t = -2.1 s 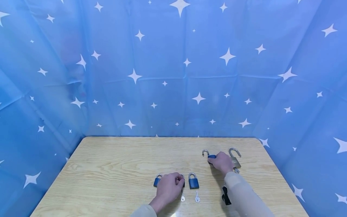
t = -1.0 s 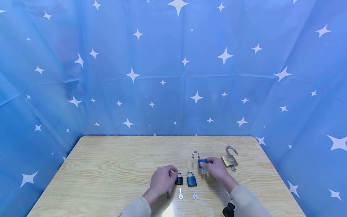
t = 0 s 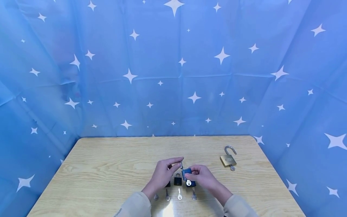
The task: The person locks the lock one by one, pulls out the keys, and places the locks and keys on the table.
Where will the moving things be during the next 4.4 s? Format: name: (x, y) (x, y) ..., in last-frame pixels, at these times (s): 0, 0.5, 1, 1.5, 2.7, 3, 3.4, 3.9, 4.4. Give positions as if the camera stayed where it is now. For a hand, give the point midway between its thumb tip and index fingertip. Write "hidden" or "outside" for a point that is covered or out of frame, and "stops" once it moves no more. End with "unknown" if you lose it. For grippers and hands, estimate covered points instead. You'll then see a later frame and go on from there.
left hand: (186, 162) (187, 165) (187, 165) (187, 166) (186, 163) (183, 174) (188, 183) stops

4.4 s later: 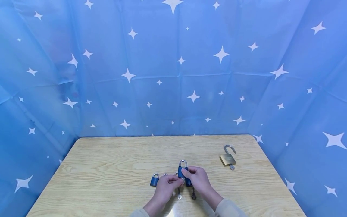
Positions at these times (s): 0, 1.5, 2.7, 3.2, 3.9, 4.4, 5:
blue padlock: (183, 171) (196, 170) (202, 179) stops
small silver key: (183, 181) (184, 186) (185, 188) (192, 193) (203, 192) (204, 193) (206, 195)
left hand: (188, 181) (189, 187) (191, 190) (197, 197) (209, 198) stops
right hand: (185, 170) (201, 168) (208, 180) (209, 180) (217, 174) stops

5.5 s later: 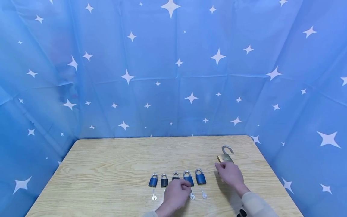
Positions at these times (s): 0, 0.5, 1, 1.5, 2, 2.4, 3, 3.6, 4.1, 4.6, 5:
large brass padlock: (224, 158) (224, 159) (223, 159) (223, 160) (223, 162) (224, 162) (218, 157) (197, 162) (184, 172) (181, 177) (182, 178)
silver key of the brass padlock: hidden hidden hidden hidden hidden hidden (221, 166) (200, 172) (189, 183) (188, 187) (188, 188)
left hand: (195, 189) (183, 190) (181, 190) (181, 189) (181, 189) (180, 189) (179, 186) (178, 172) (181, 153) (186, 154) (184, 157)
right hand: (221, 168) (234, 159) (232, 159) (230, 162) (228, 165) (228, 165) (223, 155) (199, 162) (185, 172) (184, 178) (183, 180)

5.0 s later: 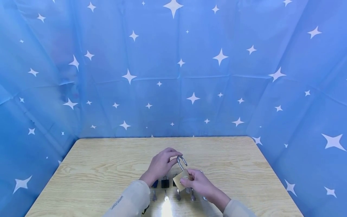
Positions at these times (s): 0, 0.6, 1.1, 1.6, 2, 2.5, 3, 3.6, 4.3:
right hand: (184, 181) (186, 176) (186, 177) (186, 176) (186, 176) (186, 177) (188, 177) (189, 176) (189, 174)

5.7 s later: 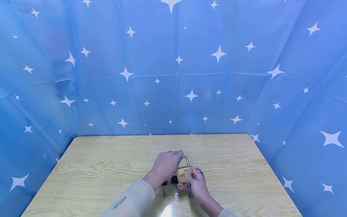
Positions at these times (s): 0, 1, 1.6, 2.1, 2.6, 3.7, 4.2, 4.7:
left hand: (185, 159) (187, 161) (187, 159) (185, 160) (187, 159) (192, 184) stops

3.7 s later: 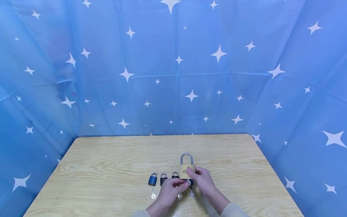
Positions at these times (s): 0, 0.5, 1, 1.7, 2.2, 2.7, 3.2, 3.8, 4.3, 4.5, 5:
large brass padlock: (187, 171) (187, 170) (186, 170) (186, 168) (193, 166) (207, 169) (215, 172) stops
silver key of the brass padlock: (189, 182) (188, 182) (187, 182) (188, 185) (193, 189) (201, 192) (205, 194) (206, 194) (205, 194) (206, 193) (212, 190)
left hand: (193, 184) (193, 182) (192, 183) (192, 189) (198, 194) (206, 197) (210, 199) (211, 199) (210, 199) (212, 199) (217, 195)
right hand: (191, 169) (190, 169) (189, 169) (190, 167) (197, 166) (210, 169) (218, 171) (220, 173) stops

